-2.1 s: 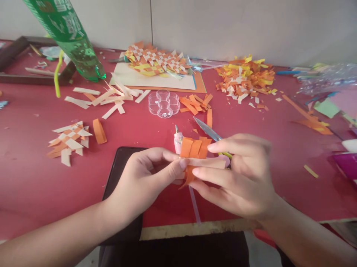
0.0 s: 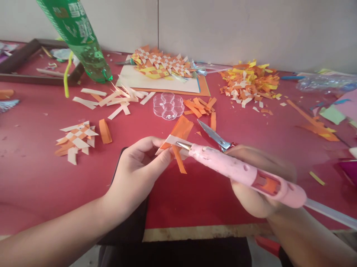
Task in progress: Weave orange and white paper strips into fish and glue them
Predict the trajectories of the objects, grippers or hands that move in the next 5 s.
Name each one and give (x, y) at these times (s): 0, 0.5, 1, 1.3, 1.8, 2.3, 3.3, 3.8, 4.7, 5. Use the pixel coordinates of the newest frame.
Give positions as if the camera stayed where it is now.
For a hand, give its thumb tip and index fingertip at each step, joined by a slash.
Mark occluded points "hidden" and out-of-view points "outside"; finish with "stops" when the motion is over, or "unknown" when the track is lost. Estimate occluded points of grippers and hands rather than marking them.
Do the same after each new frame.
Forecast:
orange and white woven paper fish: (177, 142) (176, 139) (198, 162) (202, 168) (201, 171) (199, 176) (172, 142) (175, 150) (175, 145) (178, 148)
pink hot glue gun: hidden (204, 162) (189, 146) (189, 146) (189, 146) (189, 146) (208, 167) (261, 145) (265, 145) (265, 145)
scissors with yellow and red handles: (222, 144) (222, 144) (222, 144) (222, 144) (222, 144) (222, 144) (222, 144) (222, 144) (259, 158) (243, 187)
left hand: (173, 148)/(175, 152) (166, 144)/(170, 141) (189, 166)/(197, 160) (197, 172)/(205, 166) (200, 175)/(202, 173) (199, 174)/(195, 188) (167, 143)/(168, 150) (174, 146)/(168, 153) (170, 143)/(161, 149) (174, 145)/(170, 152)

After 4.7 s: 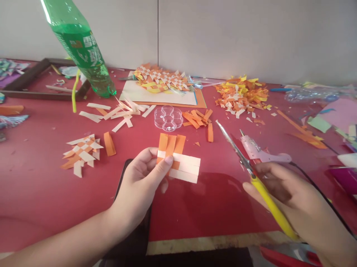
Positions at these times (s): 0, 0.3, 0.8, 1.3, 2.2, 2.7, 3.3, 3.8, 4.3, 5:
orange and white woven paper fish: (176, 158) (179, 161) (180, 165) (181, 173) (183, 178) (183, 180) (183, 180) (180, 169) (172, 161) (172, 161)
scissors with yellow and red handles: (250, 171) (237, 198) (231, 197) (231, 201) (230, 209) (230, 210) (230, 209) (246, 192) (240, 198) (231, 206)
left hand: (171, 156)/(163, 161) (175, 158)/(172, 164) (178, 161)/(180, 165) (180, 166)/(179, 174) (183, 168)/(178, 179) (183, 170)/(176, 181) (183, 171)/(176, 180) (180, 165)/(174, 166) (172, 160)/(158, 154) (174, 161)/(161, 150)
right hand: (243, 188)/(249, 177) (238, 218)/(242, 196) (233, 212)/(239, 197) unknown

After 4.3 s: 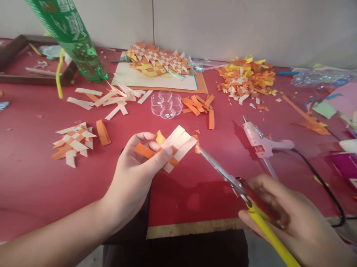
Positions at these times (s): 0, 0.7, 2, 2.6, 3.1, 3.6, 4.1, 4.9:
orange and white woven paper fish: (170, 148) (171, 149) (174, 154) (175, 157) (175, 157) (170, 147) (183, 152) (181, 154)
scissors with yellow and red handles: (243, 184) (233, 193) (230, 198) (232, 196) (232, 195) (240, 178) (253, 182) (256, 207)
left hand: (171, 147)/(155, 141) (173, 148)/(158, 137) (178, 152)/(163, 139) (181, 153)/(170, 139) (182, 154)/(171, 148) (176, 149)/(172, 143) (181, 153)/(175, 146) (182, 154)/(174, 144)

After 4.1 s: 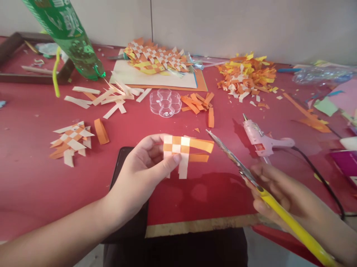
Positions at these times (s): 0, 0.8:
scissors with yellow and red handles: (252, 180) (256, 206)
right hand: (245, 191)/(249, 184) (259, 215)/(249, 191)

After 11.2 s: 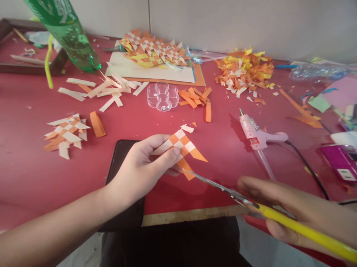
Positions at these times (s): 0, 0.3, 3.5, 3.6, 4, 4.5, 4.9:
orange and white woven paper fish: (180, 148) (180, 148) (182, 147) (182, 147) (170, 124) (151, 122) (151, 124)
scissors with yellow and red handles: (249, 204) (249, 204) hidden (247, 197) (248, 187) (232, 177) (231, 189)
left hand: (182, 148)/(182, 154) (183, 149)/(181, 155) (180, 140)/(181, 139) (180, 139)/(181, 138) (159, 126)/(159, 114) (144, 123)/(146, 110) (193, 156)/(186, 140)

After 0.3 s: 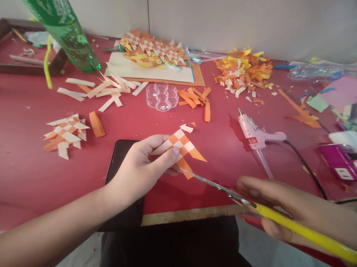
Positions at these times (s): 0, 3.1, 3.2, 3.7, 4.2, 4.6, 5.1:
orange and white woven paper fish: (180, 148) (181, 147) (181, 147) (170, 124) (150, 122) stops
scissors with yellow and red handles: (248, 203) hidden (246, 197) (246, 186) (231, 177) (230, 188) (232, 185)
left hand: (182, 149)/(180, 154) (179, 140)/(180, 139) (179, 139)/(180, 138) (158, 126)/(158, 114) (144, 123)/(146, 110) (192, 156)/(185, 140) (178, 140)/(181, 148)

